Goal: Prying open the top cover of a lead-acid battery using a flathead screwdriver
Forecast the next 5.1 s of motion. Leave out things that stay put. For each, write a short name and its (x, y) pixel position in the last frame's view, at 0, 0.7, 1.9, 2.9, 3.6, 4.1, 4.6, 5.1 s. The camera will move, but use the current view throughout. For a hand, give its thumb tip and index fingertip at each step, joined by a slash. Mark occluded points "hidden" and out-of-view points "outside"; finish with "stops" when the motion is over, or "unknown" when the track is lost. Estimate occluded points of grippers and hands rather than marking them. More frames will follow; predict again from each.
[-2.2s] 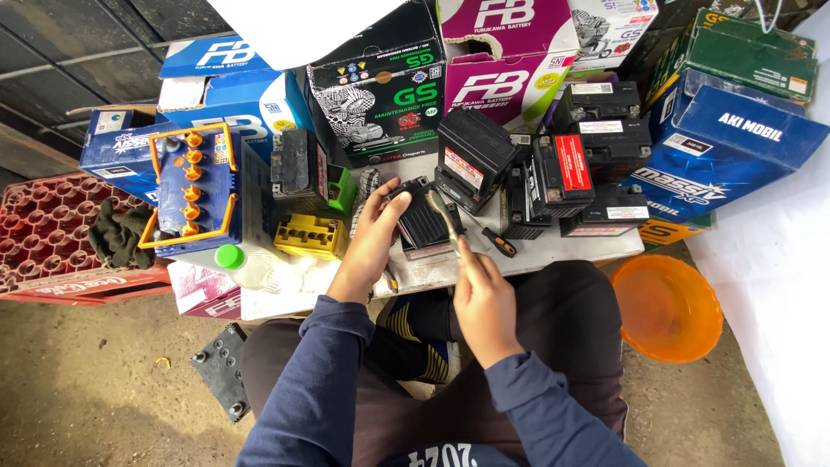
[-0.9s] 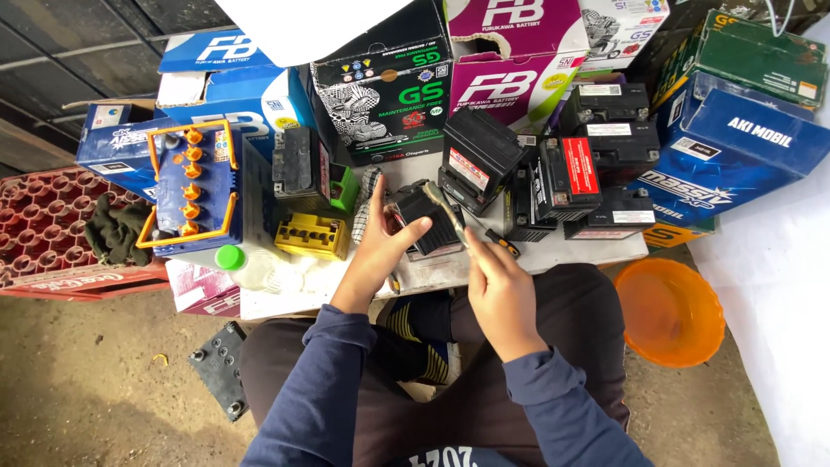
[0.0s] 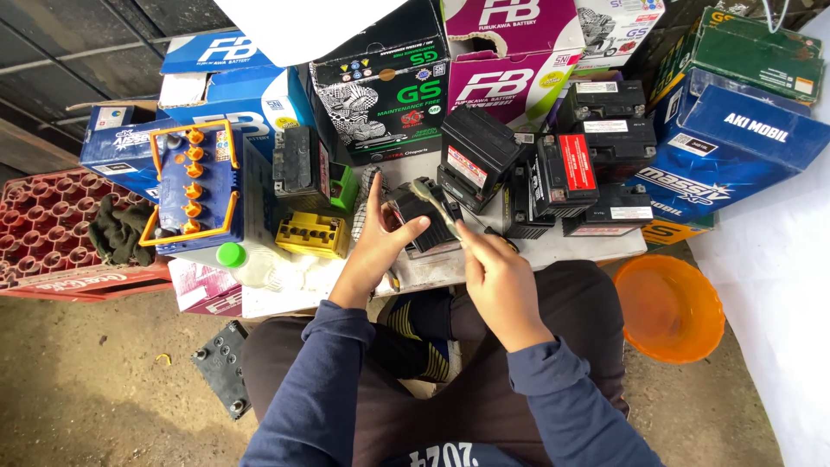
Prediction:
old pale toothbrush: (442, 214) (420, 223) (451, 239) (443, 248) (445, 231) (448, 261) (466, 243) (456, 217)
left hand: (429, 226)/(376, 180) (428, 227)/(376, 179) (421, 215)/(400, 175) (414, 207)/(395, 176) stops
right hand: (469, 249)/(455, 220) (455, 258)/(434, 231) (466, 275)/(460, 252) (457, 286)/(451, 264) (458, 267)/(453, 247) (463, 291)/(457, 271) (477, 277)/(473, 256) (474, 252)/(466, 227)

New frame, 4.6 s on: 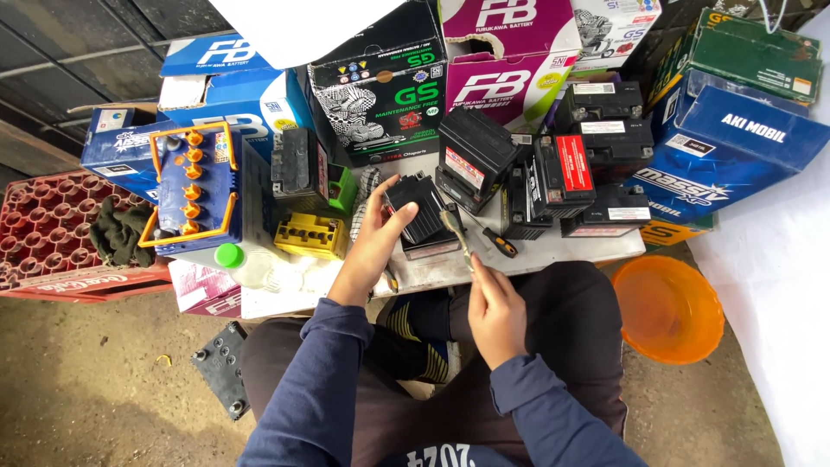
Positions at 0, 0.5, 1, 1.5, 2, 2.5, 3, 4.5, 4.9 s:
small black motorcycle battery: (418, 209) (417, 209) (417, 209) (420, 212) (403, 215) (370, 264) (365, 265) (351, 275) (371, 280)
old pale toothbrush: (462, 243) (451, 217) (455, 229) (461, 262) (448, 249) (424, 277) (423, 278) (432, 284) (430, 273)
left hand: (412, 206)/(395, 177) (412, 207)/(395, 177) (411, 207)/(394, 176) (414, 209)/(396, 178) (396, 205)/(377, 186) (343, 278)/(352, 234) (339, 283)/(346, 234) (302, 290)/(334, 219) (330, 296)/(352, 224)
right hand: (472, 276)/(469, 256) (469, 251)/(461, 226) (474, 265)/(467, 240) (472, 293)/(470, 270) (444, 286)/(444, 269) (425, 322)/(427, 300) (426, 329)/(426, 305) (443, 336)/(442, 308) (444, 328)/(434, 294)

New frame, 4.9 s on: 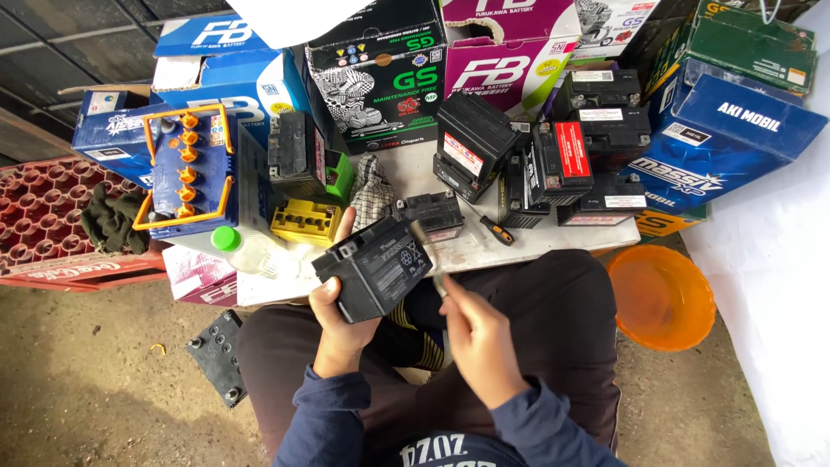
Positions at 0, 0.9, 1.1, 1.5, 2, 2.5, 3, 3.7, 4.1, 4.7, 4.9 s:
small black motorcycle battery: (373, 267) (363, 255) (363, 254) (367, 245) (370, 241) (376, 238) (389, 232) (386, 234) (385, 233) (392, 205) (396, 205)
old pale toothbrush: (432, 261) (422, 282) (427, 276) (412, 278) (423, 263) (432, 257) (428, 271) (425, 254) (432, 247) (453, 224) (428, 193)
left hand: (332, 283)/(353, 211) (311, 268)/(346, 201) (312, 266)/(347, 200) (327, 255)/(348, 200) (341, 247)/(366, 222) (355, 243)/(377, 218) (355, 236)/(380, 213) (362, 241)/(383, 215) (371, 240)/(383, 219) (384, 206)/(343, 197) (388, 202)/(345, 194)
right hand: (446, 317)/(436, 282) (441, 333)/(434, 299) (445, 328)/(439, 292) (426, 331)/(421, 299) (426, 319)/(425, 289) (432, 308)/(432, 280) (437, 311)/(435, 283) (432, 296)/(430, 271) (437, 292)/(439, 265) (437, 265)/(456, 229) (409, 253)/(447, 188)

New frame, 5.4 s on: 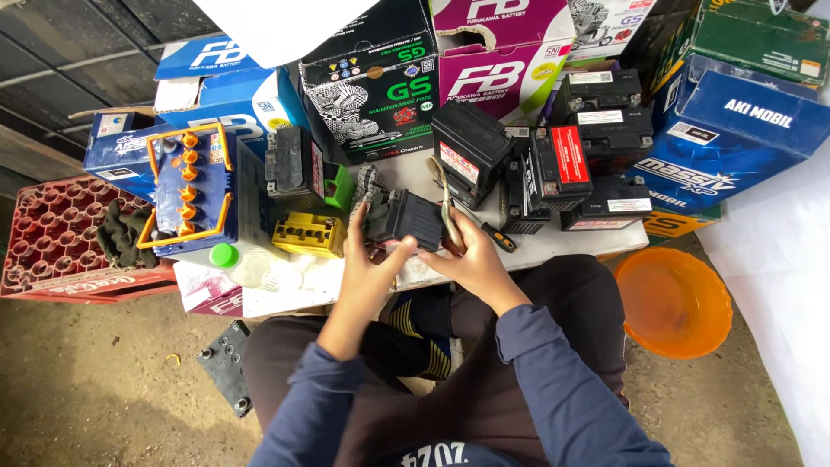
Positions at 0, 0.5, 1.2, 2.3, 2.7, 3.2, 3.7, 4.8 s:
small black motorcycle battery: (409, 221) (414, 225) (378, 269) (375, 282) (374, 285) (362, 284) (358, 284) (365, 287)
old pale toothbrush: (444, 197) (451, 198) (432, 293) (422, 295) (407, 304) (418, 310) (421, 305) (436, 296)
left hand: (417, 240)/(364, 199) (420, 264)/(403, 197) (386, 289)/(369, 260) (375, 290)/(369, 268) (367, 289)/(368, 263) (346, 285)/(351, 262) (339, 282)/(349, 262) (341, 294)/(355, 268)
right hand: (420, 258)/(437, 210) (424, 260)/(430, 222) (438, 343)/(431, 302) (439, 338)/(430, 302) (437, 340)/(420, 310) (447, 339)/(432, 311) (451, 333)/(435, 304) (448, 341)/(441, 310)

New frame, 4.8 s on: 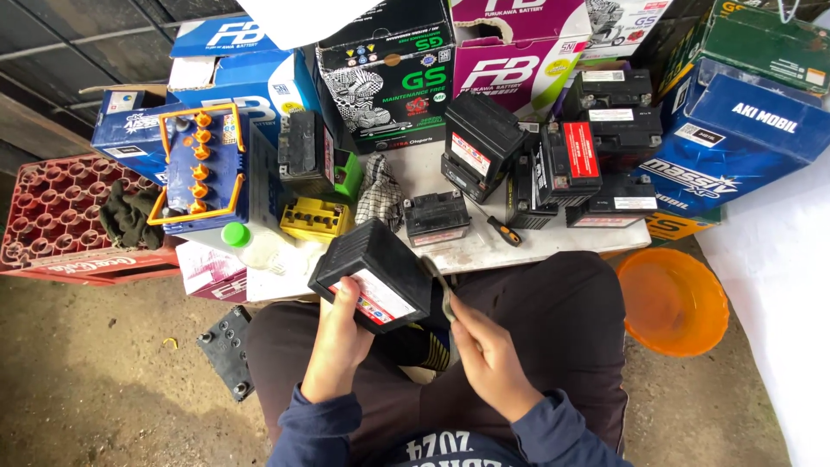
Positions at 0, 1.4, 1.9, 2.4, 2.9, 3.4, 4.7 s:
small black motorcycle battery: (372, 275) (363, 266) (376, 257) (412, 193) (429, 199) (432, 199) (427, 205)
old pale toothbrush: (442, 285) (433, 289) (447, 285) (488, 250) (481, 254) (492, 249) (434, 217)
left hand: (348, 281)/(362, 256) (336, 269)/(361, 256) (366, 257)/(368, 238) (436, 218)/(390, 170) (448, 231)/(430, 173) (452, 229)/(442, 171) (428, 235)/(400, 179)
right hand: (454, 330)/(447, 299) (442, 335)/(435, 302) (456, 327)/(451, 296) (487, 287)/(498, 258) (489, 285)/(487, 263) (493, 288)/(495, 254) (453, 271)/(442, 234)

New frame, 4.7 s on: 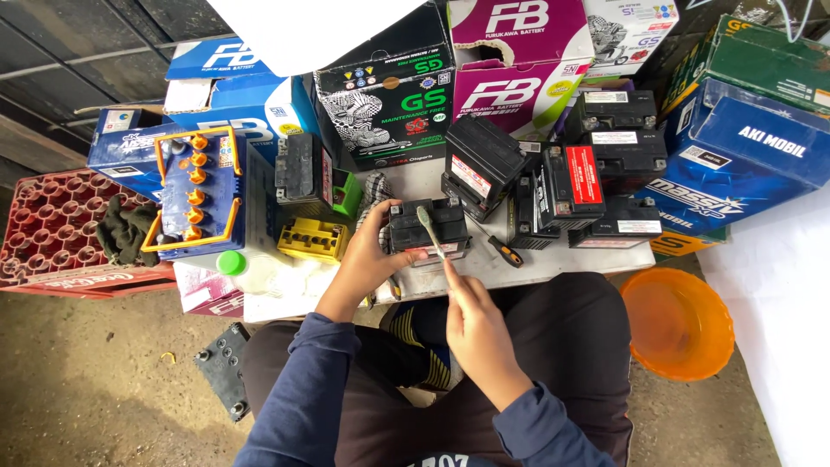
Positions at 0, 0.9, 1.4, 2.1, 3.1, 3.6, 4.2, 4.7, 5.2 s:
old pale toothbrush: (434, 240) (416, 245) (451, 248) (465, 240) (426, 251) (421, 255) (468, 243) (457, 247) (411, 249)
right hand: (453, 295)/(442, 258) (437, 298)/(422, 259) (475, 316)/(462, 269) (480, 304)/(473, 264) (449, 320)/(439, 274) (446, 322)/(434, 275) (481, 310)/(479, 267) (465, 315)/(462, 273) (431, 318)/(423, 270)

